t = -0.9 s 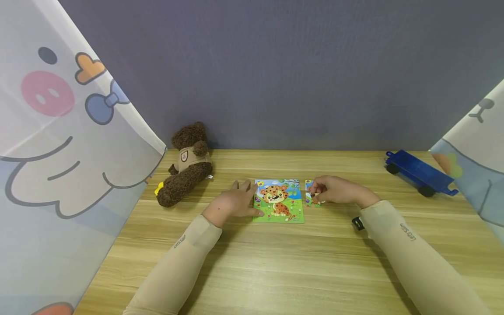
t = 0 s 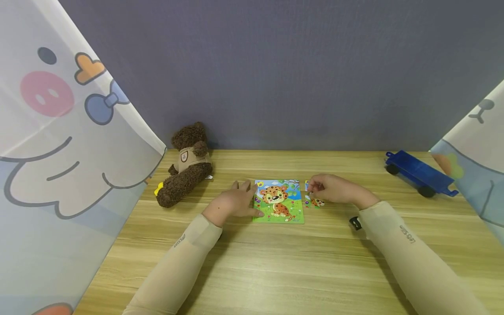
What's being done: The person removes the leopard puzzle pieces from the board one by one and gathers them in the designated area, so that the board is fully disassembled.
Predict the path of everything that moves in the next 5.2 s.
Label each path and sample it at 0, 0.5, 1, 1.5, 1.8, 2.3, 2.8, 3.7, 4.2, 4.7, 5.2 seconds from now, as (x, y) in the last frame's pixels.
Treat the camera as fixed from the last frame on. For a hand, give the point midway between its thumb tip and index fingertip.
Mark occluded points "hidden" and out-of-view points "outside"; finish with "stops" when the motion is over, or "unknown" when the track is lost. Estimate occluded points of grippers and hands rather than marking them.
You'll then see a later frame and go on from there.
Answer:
small wooden pick: hidden (310, 182) (291, 178) hidden hidden hidden hidden hidden hidden hidden hidden
right hand: (312, 197) (303, 192) (281, 185) (274, 195) stops

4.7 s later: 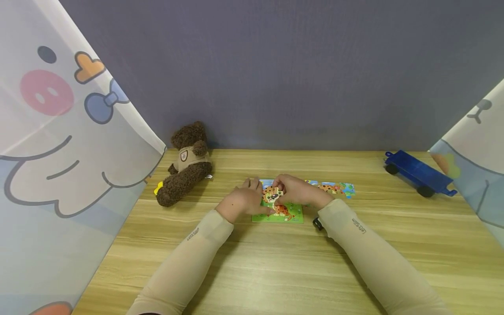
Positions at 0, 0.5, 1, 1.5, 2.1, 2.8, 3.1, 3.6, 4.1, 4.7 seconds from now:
puzzle piece with leopard face: (277, 198) (277, 198) (277, 198) (280, 193) (304, 188) (331, 202) stops
small wooden pick: hidden hidden hidden hidden hidden hidden hidden hidden (335, 181) (316, 175)
right hand: (274, 198) (274, 196) (276, 193) (280, 185) (306, 180) (332, 196) (333, 196) (333, 193) (326, 188) (307, 180)

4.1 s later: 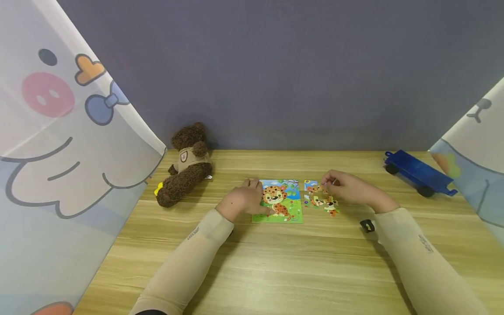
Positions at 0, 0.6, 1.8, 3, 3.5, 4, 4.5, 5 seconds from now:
small wooden pick: (334, 181) (316, 175) hidden hidden hidden hidden hidden hidden
left hand: (268, 199) (272, 191) (280, 198) stops
right hand: (325, 188) (306, 180) (284, 197) (283, 200) (283, 201) (284, 198) stops

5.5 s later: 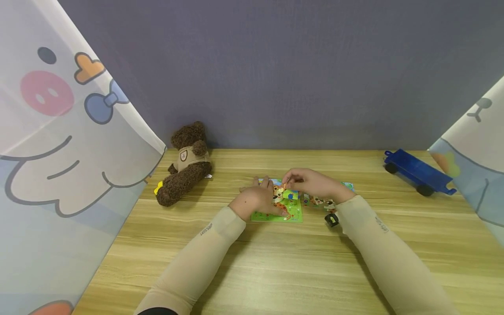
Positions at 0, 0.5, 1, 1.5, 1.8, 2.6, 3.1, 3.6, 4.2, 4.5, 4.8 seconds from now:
green and blue puzzle piece: (290, 196) (306, 191) (335, 192) (351, 205) stops
small wooden pick: hidden hidden hidden hidden hidden hidden hidden hidden (313, 176) (293, 181) hidden
right hand: (285, 187) (302, 183) (334, 184) (347, 200) (350, 203) (347, 203) (348, 190) (334, 183) (304, 185) (283, 186) (267, 196)

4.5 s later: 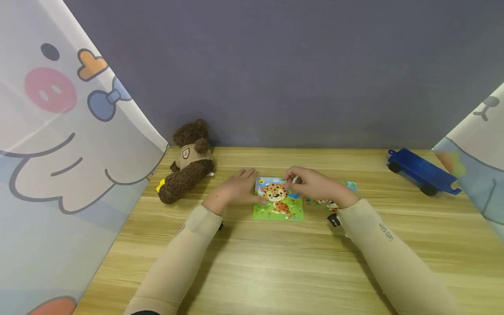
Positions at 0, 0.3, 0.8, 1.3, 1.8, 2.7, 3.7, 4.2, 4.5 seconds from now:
right hand: (286, 185) (269, 195) (263, 204) (266, 212) (264, 211) (264, 210) (264, 207) stops

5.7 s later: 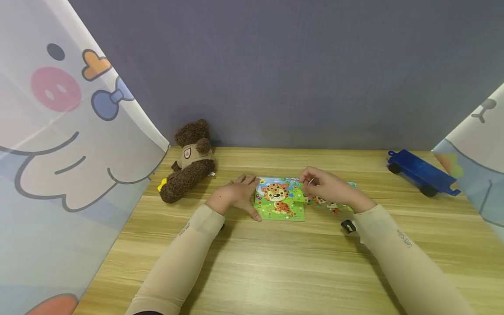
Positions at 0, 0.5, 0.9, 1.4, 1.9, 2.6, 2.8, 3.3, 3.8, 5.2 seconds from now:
green corner puzzle piece: (300, 195) (315, 209) (316, 215) (315, 220) stops
right hand: (303, 188) (319, 202) (320, 209) (318, 210) (319, 205) (302, 197) (290, 194) (277, 206) (277, 212) (277, 212)

